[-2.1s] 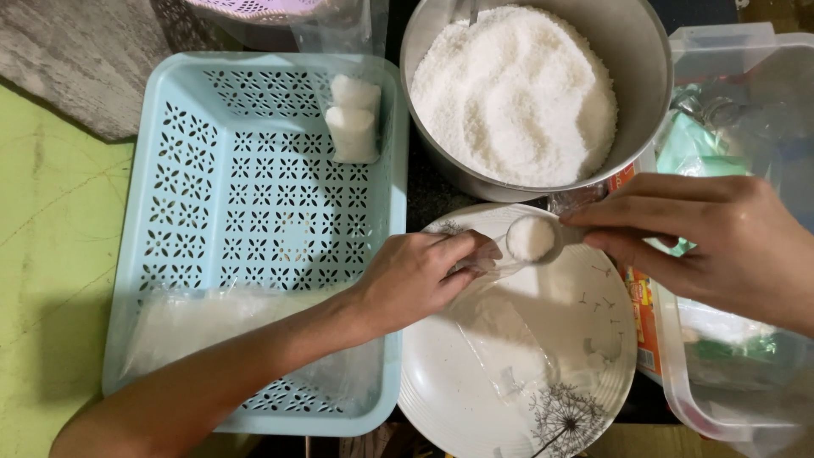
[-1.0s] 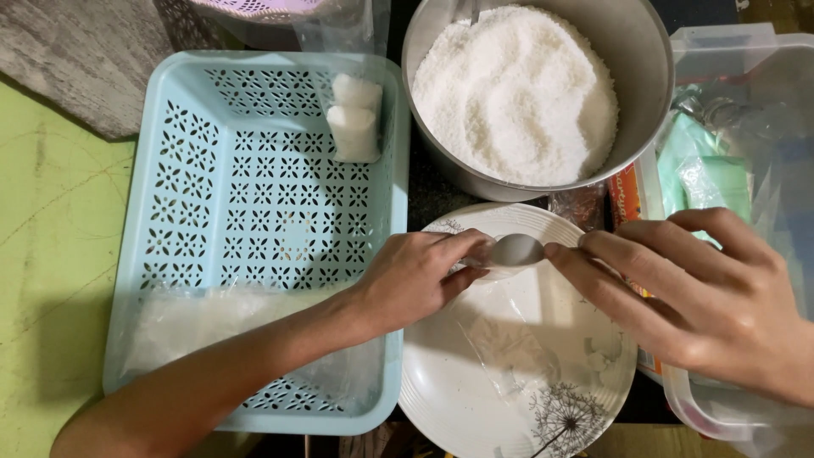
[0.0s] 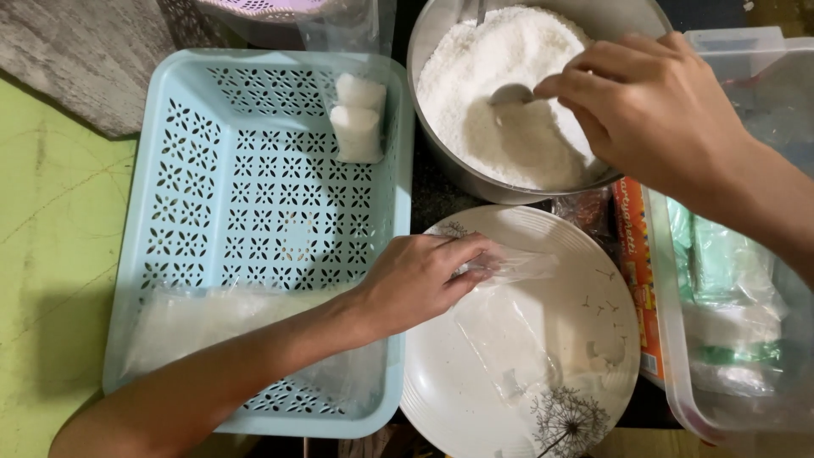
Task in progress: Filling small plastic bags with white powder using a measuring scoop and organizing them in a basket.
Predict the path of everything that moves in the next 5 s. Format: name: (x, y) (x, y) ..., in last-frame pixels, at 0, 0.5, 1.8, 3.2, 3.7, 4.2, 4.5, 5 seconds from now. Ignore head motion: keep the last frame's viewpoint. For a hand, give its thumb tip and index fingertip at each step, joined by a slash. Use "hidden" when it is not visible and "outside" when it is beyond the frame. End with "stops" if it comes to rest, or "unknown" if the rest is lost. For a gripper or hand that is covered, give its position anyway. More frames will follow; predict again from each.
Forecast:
grey measuring scoop: (529, 94) (560, 133) (580, 180) (551, 250) (546, 254) (570, 124) (544, 66) (546, 133)
small clear plastic bag: (519, 265) (519, 264) (516, 266) (504, 265) (502, 267) (517, 263) stops
right hand: (570, 84)/(541, 88) (585, 134)/(574, 124) (605, 197)/(581, 168) (591, 255)/(584, 244) (595, 257)/(572, 248) (604, 130)/(598, 111) (584, 46)/(564, 64) (574, 131)/(560, 125)

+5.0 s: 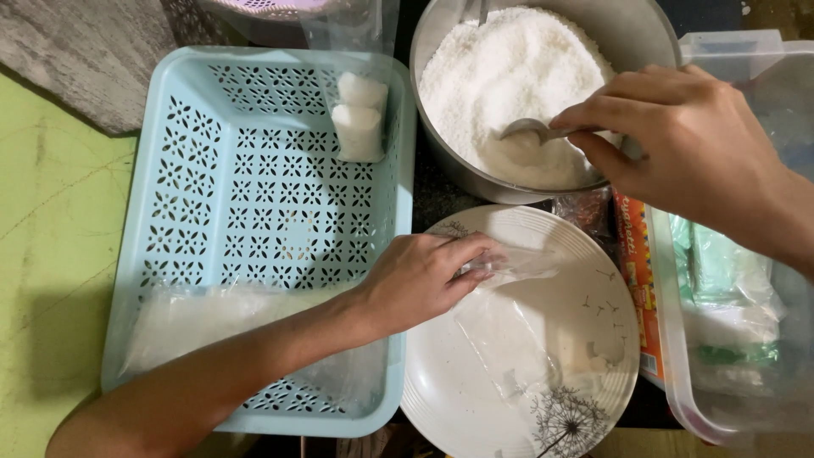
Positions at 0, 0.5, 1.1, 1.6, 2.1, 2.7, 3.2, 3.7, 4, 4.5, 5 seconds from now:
grey measuring scoop: (547, 132) (546, 128) (571, 178) (565, 243) (545, 252) (569, 75) (545, 137) (554, 140) (559, 139) (575, 228) (565, 242)
left hand: (486, 272)/(497, 252) (484, 269)/(496, 253) (483, 270)/(496, 255) (495, 277)/(495, 251) (491, 274)/(493, 247) (488, 271)/(491, 247) (484, 271)/(494, 256) (486, 273)/(494, 250) (483, 270)/(493, 251) (489, 274)/(496, 254) (491, 275)/(468, 264)
right hand: (575, 130)/(561, 124) (572, 132)/(559, 121) (598, 187)/(572, 163) (592, 254)/(574, 222) (582, 251)/(573, 242) (591, 59)/(589, 59) (592, 128)/(562, 134) (576, 154)/(568, 128) (590, 156)/(572, 133) (603, 246)/(574, 217) (589, 253)/(570, 225)

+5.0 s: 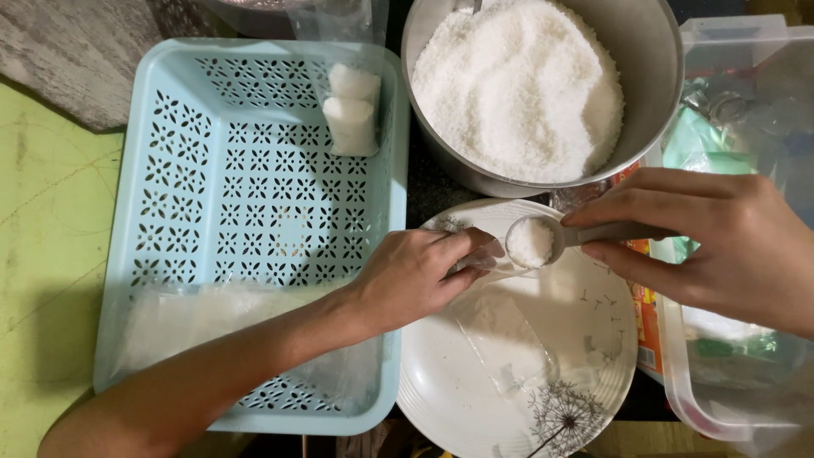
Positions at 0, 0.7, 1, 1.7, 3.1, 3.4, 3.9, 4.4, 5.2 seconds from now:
grey measuring scoop: (565, 237) (542, 237) (545, 252) (486, 91) (577, 220) (571, 242) (553, 231) (534, 250) (518, 63)
left hand: (489, 270)/(466, 259) (493, 271)/(479, 247) (492, 270)/(493, 245) (489, 268)/(491, 242) (487, 266)/(488, 248) (487, 270)/(487, 249) (491, 272)/(463, 261) (492, 271)/(486, 251) (486, 265)/(490, 242)
right hand: (589, 247)/(570, 219) (585, 238)/(562, 227) (584, 240)/(564, 239) (552, 79)/(501, 85) (603, 234)/(576, 205) (598, 255)/(570, 224) (581, 232)/(564, 216) (575, 246)/(557, 240) (564, 50)/(529, 54)

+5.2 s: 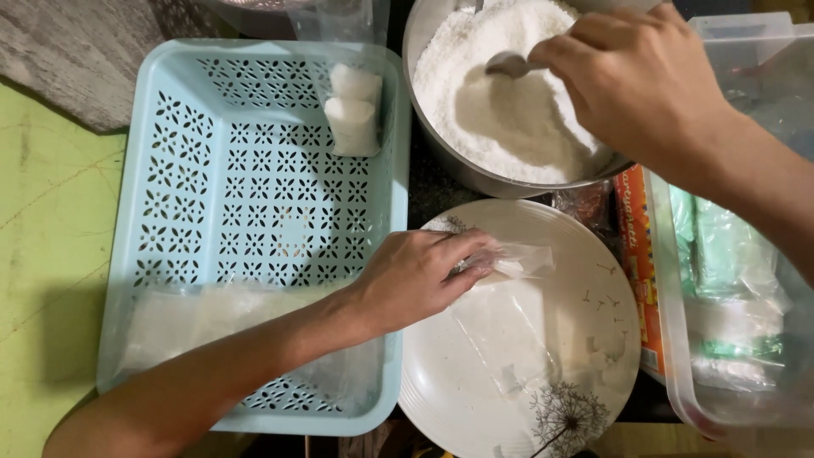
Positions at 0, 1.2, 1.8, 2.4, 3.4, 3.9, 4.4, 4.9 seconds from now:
grey measuring scoop: (523, 64) (561, 150) (570, 240) (553, 241) (557, 80) (512, 118) (552, 131) (572, 156)
left hand: (490, 267)/(494, 243) (492, 270)/(493, 244) (488, 274)/(466, 261) (492, 272)/(464, 263) (489, 270)/(489, 244) stops
right hand: (569, 50)/(535, 54) (591, 159)/(574, 137) (600, 246)/(574, 224) (580, 241)/(577, 225) (583, 76)/(581, 73) (566, 112)/(529, 109) (585, 129)/(573, 120) (597, 170)/(580, 138)

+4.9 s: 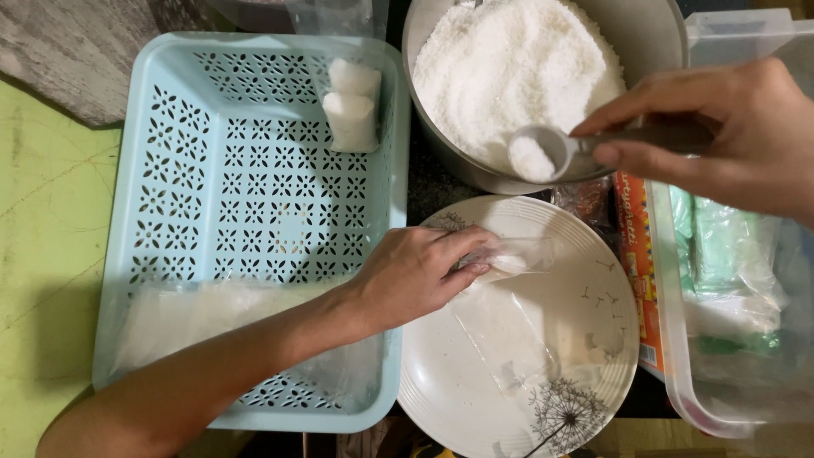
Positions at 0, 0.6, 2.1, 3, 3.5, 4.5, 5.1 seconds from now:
grey measuring scoop: (575, 149) (564, 227) (536, 57) (554, 109) (577, 192) (535, 240) (548, 72)
left hand: (490, 263)/(492, 243) (489, 266)/(463, 260) (490, 262)/(493, 244) (487, 262)/(489, 240) (490, 267)/(493, 243) (494, 268)/(469, 255) (488, 269)/(492, 242)
right hand: (600, 163)/(583, 131) (588, 235)/(576, 205) (583, 35)/(551, 44) (587, 110)/(572, 98) (599, 213)/(576, 175) (576, 234)/(564, 227) (586, 63)/(568, 60)

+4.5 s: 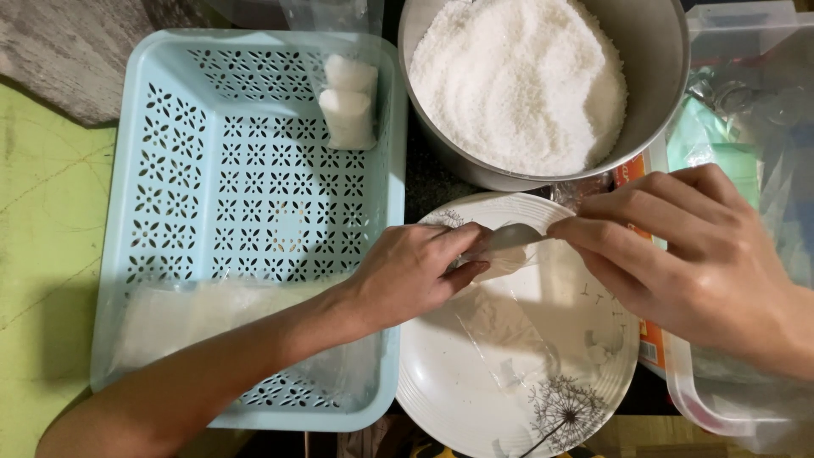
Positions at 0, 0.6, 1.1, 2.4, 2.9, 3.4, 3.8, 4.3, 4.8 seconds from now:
grey measuring scoop: (533, 235) (546, 65) (510, 116) (556, 221) (531, 239) (539, 266) (506, 283) (533, 209) (517, 67)
left hand: (492, 264)/(467, 251) (486, 265)/(490, 238) (486, 265)/(490, 238) (479, 264)/(461, 256) (485, 264)/(473, 244) (487, 270)/(483, 241) (481, 275)/(487, 234) (495, 271)/(489, 231) (486, 287)/(491, 238)
right hand: (574, 229)/(562, 222) (584, 56)/(566, 53) (550, 103)/(530, 109) (587, 229)/(566, 204) (571, 239)/(561, 224) (555, 273)/(544, 240) (527, 279)/(519, 266) (561, 224)/(550, 204) (559, 51)/(527, 47)

